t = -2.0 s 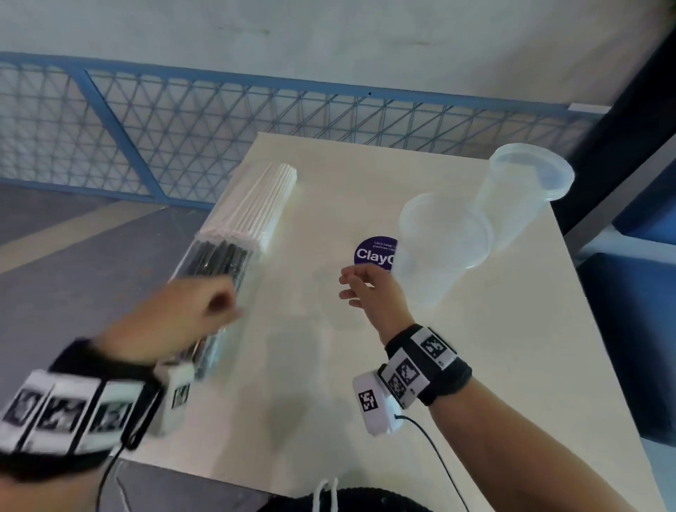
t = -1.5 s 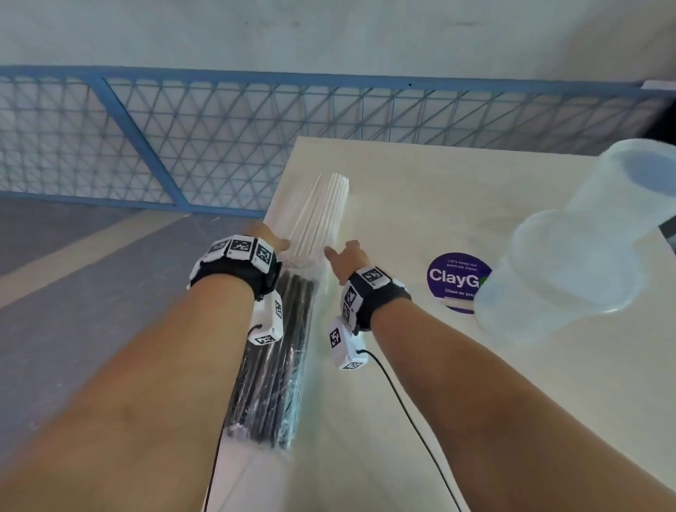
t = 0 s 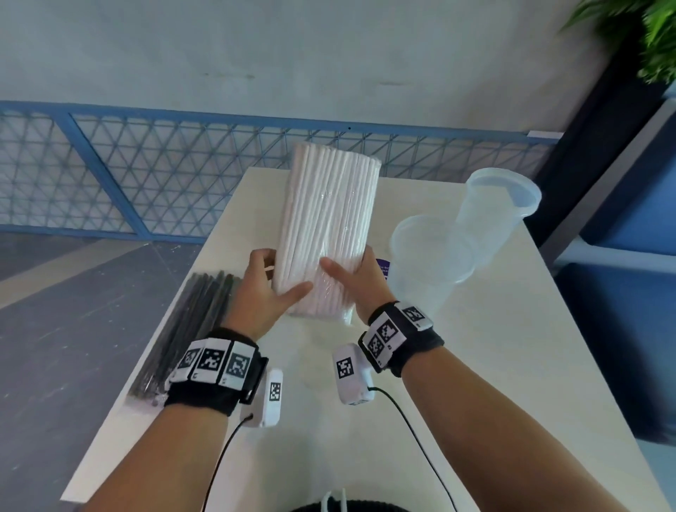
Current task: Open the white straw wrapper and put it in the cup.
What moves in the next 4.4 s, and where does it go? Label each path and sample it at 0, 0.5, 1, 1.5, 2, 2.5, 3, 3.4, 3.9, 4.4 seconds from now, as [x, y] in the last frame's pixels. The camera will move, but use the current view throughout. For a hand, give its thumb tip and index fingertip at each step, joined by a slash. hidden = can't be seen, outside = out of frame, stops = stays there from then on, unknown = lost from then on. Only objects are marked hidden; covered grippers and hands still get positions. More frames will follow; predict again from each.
clear plastic pack of white straws: [325, 230] [382, 254] [387, 319] [367, 328] [376, 311] [381, 313] [386, 316] [370, 314] [369, 315] [360, 322]
left hand: [310, 285]/[282, 255] [367, 311]/[334, 280] [395, 332]/[334, 262] [377, 314]/[356, 274] [392, 307]/[364, 262] [394, 311]/[366, 268] [392, 321]/[370, 268] [381, 313]/[356, 266] [386, 318]/[360, 264] [381, 325]/[352, 265]
right hand: [311, 256]/[339, 245] [344, 299]/[365, 259] [402, 323]/[389, 300] [422, 297]/[434, 271] [433, 280]/[429, 292] [424, 300]/[471, 259] [448, 223]/[454, 226] [398, 247]/[383, 244] [389, 258]/[374, 256] [358, 277]/[349, 254]

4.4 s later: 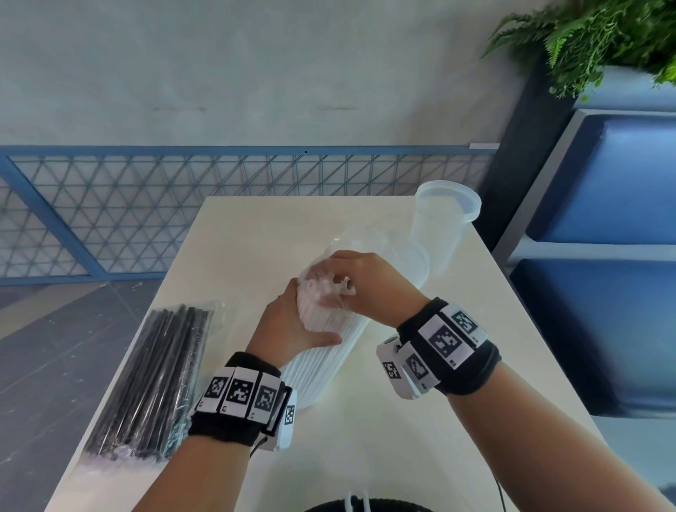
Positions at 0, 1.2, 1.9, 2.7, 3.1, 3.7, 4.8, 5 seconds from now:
clear plastic pack of white straws: [322, 340] [325, 343] [335, 331] [324, 342] [332, 340] [327, 340] [330, 329] [328, 336]
bunch of white wrapped straws: hidden hidden [350, 270] [347, 272] [362, 249] [369, 225] [379, 226] [396, 213]
left hand: [345, 340]/[313, 285] [351, 346]/[322, 294] [352, 340]/[321, 299] [344, 344]/[324, 292] [344, 338]/[324, 291] [352, 320]/[327, 283] [324, 268]/[321, 272] [320, 268]/[313, 271]
right hand: [316, 296]/[306, 274] [326, 293]/[322, 282] [362, 249]/[370, 235] [324, 286]/[341, 271] [341, 259]/[352, 245] [347, 222]/[358, 205] [348, 233]/[347, 233] [364, 215]/[359, 221]

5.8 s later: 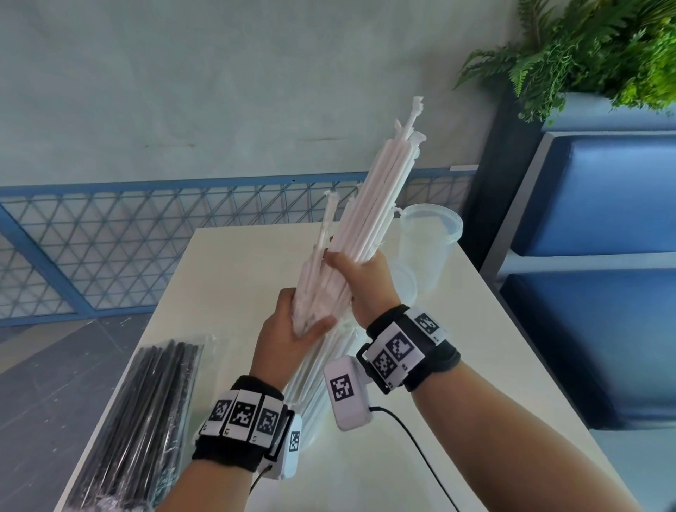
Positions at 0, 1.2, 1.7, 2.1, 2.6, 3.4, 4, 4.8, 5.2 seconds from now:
clear plastic pack of white straws: [317, 367] [317, 365] [316, 368] [316, 368] [315, 365] [309, 368] [293, 357] [299, 363] [304, 367]
bunch of white wrapped straws: [364, 216] [367, 193] [395, 168] [431, 96] [402, 191] [399, 241] [395, 294] stops
left hand: [337, 315]/[312, 295] [307, 295]/[301, 296] [300, 292]/[297, 284] [296, 283]/[288, 277] [296, 285]/[292, 280] [285, 290]/[284, 287] [303, 351]/[272, 289] [322, 386]/[288, 329] [320, 361]/[288, 303]
right hand: [323, 255]/[330, 247] [312, 245]/[325, 233] [342, 216]/[351, 214] [374, 154]/[393, 146] [359, 239]/[376, 229] [364, 255]/[385, 236] [281, 363]/[334, 282] [288, 399]/[309, 345] [292, 405]/[311, 352]

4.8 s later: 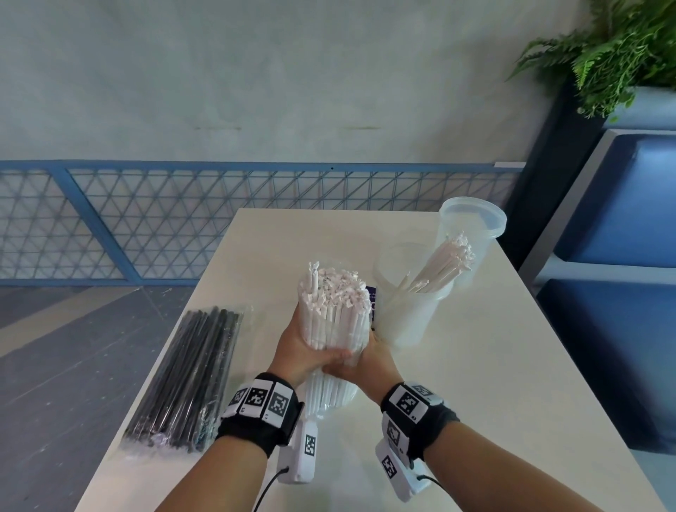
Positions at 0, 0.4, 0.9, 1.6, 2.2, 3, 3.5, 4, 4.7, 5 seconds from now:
clear plastic pack of white straws: [333, 338] [337, 341] [343, 344] [346, 336] [355, 335] [352, 335] [361, 338] [366, 330] stops
bunch of white wrapped straws: hidden hidden hidden [374, 316] [391, 291] [409, 256] [430, 237] [492, 183] [427, 252] [433, 259]
left hand: [354, 360]/[325, 305] [356, 334]/[328, 280] [354, 342]/[336, 291] [361, 311]/[338, 283] [370, 308]/[346, 283] [365, 305]/[341, 281] [375, 303]/[357, 277] [381, 301]/[360, 275] [372, 304]/[351, 278] [373, 302]/[350, 275]
right hand: [320, 369]/[342, 323] [324, 376]/[343, 330] [346, 319]/[362, 284] [366, 299]/[389, 275] [394, 258]/[418, 243] [394, 233]/[396, 235] [419, 208]/[421, 214] [490, 146]/[497, 156] [419, 233]/[427, 213] [409, 246]/[458, 215]

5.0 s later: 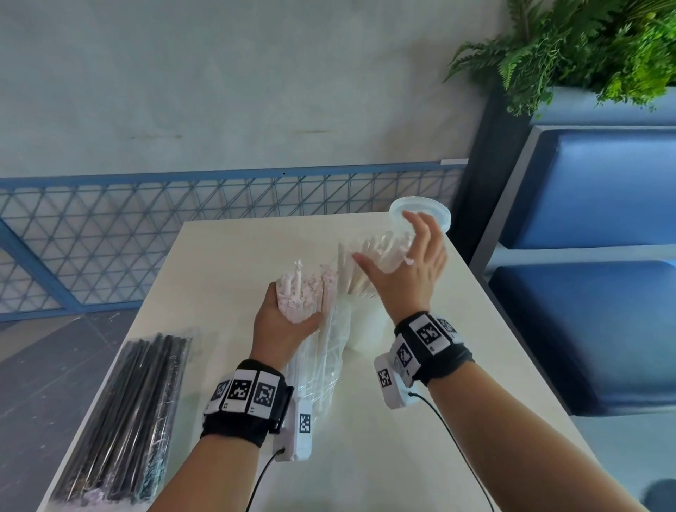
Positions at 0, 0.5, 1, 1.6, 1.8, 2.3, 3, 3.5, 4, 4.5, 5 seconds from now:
clear plastic pack of white straws: [315, 343] [314, 346] [311, 346] [306, 352] [305, 356] [300, 363] [297, 365] [301, 361] [303, 363] [309, 350] [309, 353]
bunch of white wrapped straws: [380, 264] [374, 258] [373, 239] hidden hidden hidden hidden hidden hidden hidden hidden
bunch of white wrapped straws: hidden hidden hidden hidden hidden hidden [335, 319] [344, 290] [389, 252] [407, 195] [365, 238]
left hand: [325, 313]/[300, 287] [323, 314]/[301, 291] [322, 316]/[302, 293] [316, 320]/[295, 293] [316, 329]/[299, 297] [310, 345]/[287, 300] [320, 333]/[294, 297] [317, 334]/[303, 301] [317, 329]/[297, 297] [324, 314]/[301, 284] [323, 319]/[306, 291]
right hand: [355, 253]/[401, 218] [349, 266]/[356, 250] [360, 238]/[364, 231] [316, 312]/[330, 280] [308, 312]/[331, 270] [293, 325]/[311, 308] [332, 275]/[334, 277] [320, 295]/[325, 274] [372, 238]/[375, 238] [382, 192]/[387, 194] [347, 241]/[366, 228]

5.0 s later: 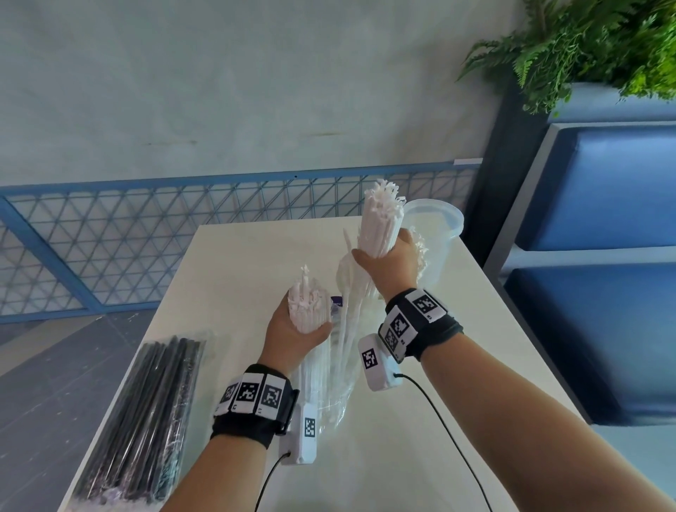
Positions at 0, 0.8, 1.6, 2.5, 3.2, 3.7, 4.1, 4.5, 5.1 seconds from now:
clear plastic pack of white straws: [319, 359] [320, 358] [319, 359] [316, 371] [319, 386] [313, 389] [323, 385] [322, 380] [321, 372]
bunch of white wrapped straws: [375, 243] [381, 261] [381, 241] hidden hidden hidden hidden hidden hidden
bunch of white wrapped straws: hidden hidden hidden hidden hidden [354, 318] [351, 285] [400, 253] [454, 183]
left hand: [333, 325]/[316, 297] [331, 323]/[313, 296] [329, 327]/[314, 298] [335, 351]/[314, 307] [330, 365]/[327, 333] [333, 359]/[332, 333] [351, 358]/[342, 328] [331, 336]/[329, 323] [321, 320]/[317, 318]
right hand: [357, 246]/[377, 233] [355, 277]/[406, 233] [366, 249]/[377, 218] [316, 325]/[322, 308] [305, 340]/[306, 328] [364, 255]/[361, 258] [332, 279]/[340, 274] [385, 232]/[390, 240] [442, 151]/[453, 159]

